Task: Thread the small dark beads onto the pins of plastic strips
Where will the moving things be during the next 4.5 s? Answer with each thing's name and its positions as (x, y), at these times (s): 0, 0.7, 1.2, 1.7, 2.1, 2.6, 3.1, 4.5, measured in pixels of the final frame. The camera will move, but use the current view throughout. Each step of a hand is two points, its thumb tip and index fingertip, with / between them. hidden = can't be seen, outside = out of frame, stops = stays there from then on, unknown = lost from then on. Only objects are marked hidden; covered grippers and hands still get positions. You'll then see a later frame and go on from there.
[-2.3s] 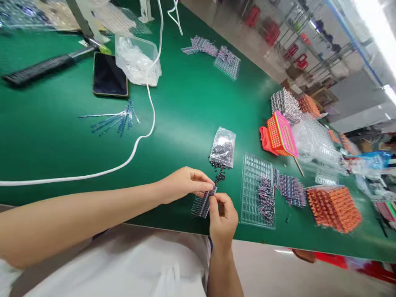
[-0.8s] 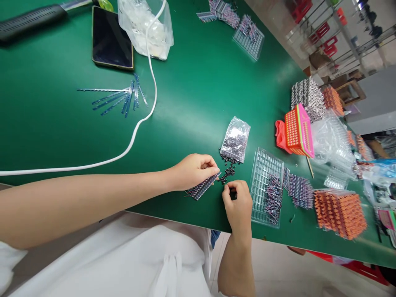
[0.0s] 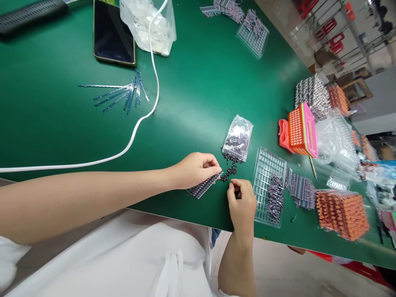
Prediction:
plastic strip with pins: (204, 185) (204, 185) (204, 186) (204, 186) (203, 188) (213, 197) (216, 195) (215, 192)
left hand: (223, 170)/(218, 175) (224, 171)/(219, 175) (223, 171)/(219, 176) (224, 171)/(219, 175) (223, 173)/(218, 178) (230, 183)/(226, 187) (226, 189)/(227, 192) (228, 183)/(223, 188)

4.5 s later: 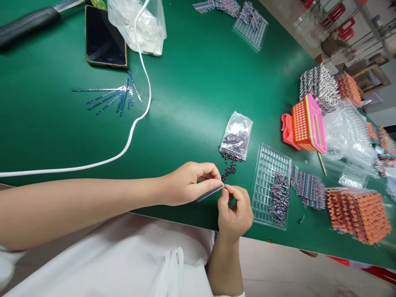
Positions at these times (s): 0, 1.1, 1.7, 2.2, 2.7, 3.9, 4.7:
plastic strip with pins: (209, 193) (212, 191) (211, 192) (210, 199) (210, 199) (203, 203) (201, 208)
small dark bead: (225, 186) (228, 187) (227, 189) (226, 191) (226, 190) (225, 191) (223, 197)
left hand: (223, 182)/(219, 188) (218, 191)/(223, 193) (220, 190)/(224, 194) (221, 189)/(221, 192) (221, 189)/(221, 193) (222, 192)/(221, 192) (219, 196)/(215, 199)

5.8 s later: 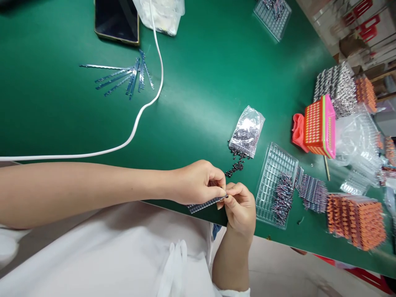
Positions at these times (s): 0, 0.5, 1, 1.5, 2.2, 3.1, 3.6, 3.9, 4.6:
plastic strip with pins: (206, 204) (207, 204) (213, 195) (218, 195) (217, 194) (219, 192) (220, 190) (220, 191) (211, 199)
small dark bead: (226, 196) (226, 196) (230, 186) (229, 191) (234, 189) (231, 187) (230, 187) (230, 188) (230, 191)
left hand: (225, 195)/(218, 201) (223, 195)/(220, 203) (227, 186)/(223, 191) (225, 188)/(222, 194) (230, 187)/(227, 191) (227, 186)/(225, 190) (227, 184)/(226, 189) (227, 185)/(226, 190) (227, 189)/(225, 193)
right hand: (225, 196)/(227, 196) (225, 197)/(227, 196) (231, 188)/(231, 186) (228, 191)/(229, 193) (234, 191)/(234, 191) (231, 191)/(231, 189) stops

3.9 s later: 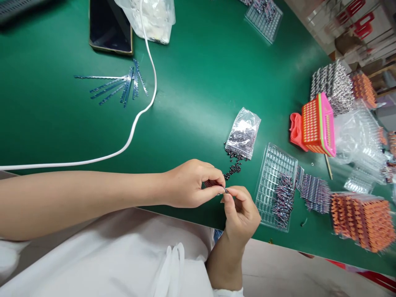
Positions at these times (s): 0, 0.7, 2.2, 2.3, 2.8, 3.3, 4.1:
plastic strip with pins: (216, 195) (207, 203) (203, 209) (202, 210) (198, 212) stops
small dark bead: (226, 191) (227, 194) (226, 200) (225, 201) (222, 204) (221, 203) hidden
left hand: (222, 188)/(222, 193) (222, 192)/(221, 196) (221, 198)/(219, 203) (221, 199)/(218, 203) (219, 201)/(216, 207) (217, 200)/(215, 207) (216, 200)/(213, 208)
right hand: (226, 195)/(226, 192) (227, 196)/(226, 193) (224, 199)/(224, 199) (224, 200)/(224, 200) (220, 204)/(221, 203) stops

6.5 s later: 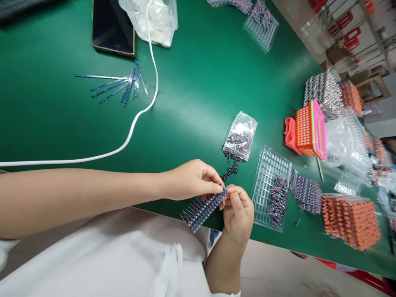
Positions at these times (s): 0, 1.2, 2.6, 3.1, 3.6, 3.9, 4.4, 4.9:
plastic strip with pins: (204, 209) (198, 212) (209, 205) (205, 189) stops
left hand: (225, 193)/(224, 193) (220, 197)/(214, 204) (224, 196)/(214, 202) (224, 180)/(216, 182) (222, 177)/(216, 180) stops
right hand: (233, 192)/(225, 193) (223, 197)/(221, 199) (230, 196)/(225, 197) (286, 201)/(286, 198) (227, 186)/(223, 185) (230, 186)/(227, 187) (232, 186)/(229, 180) (230, 187)/(227, 182)

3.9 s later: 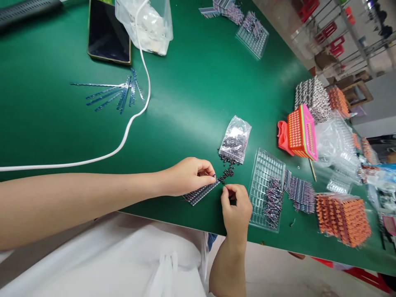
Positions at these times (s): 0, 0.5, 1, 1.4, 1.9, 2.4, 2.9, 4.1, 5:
plastic strip with pins: (200, 192) (200, 192) (200, 193) (199, 193) (200, 194) (214, 202) (216, 200) (212, 198) (210, 200)
left hand: (218, 181)/(213, 183) (218, 181)/(212, 183) (217, 181)/(213, 184) (218, 181)/(213, 183) (218, 182)/(213, 185) (222, 198)/(221, 200) (222, 198)/(222, 199) (223, 192)/(219, 193) (223, 193)/(218, 195)
right hand: (226, 189)/(224, 190) (228, 189)/(225, 183) (226, 190)/(223, 185) (224, 189)/(222, 183) (224, 185)/(221, 184) (229, 193)/(227, 195) (228, 193)/(229, 190) (229, 197)/(227, 197) (227, 197)/(225, 196)

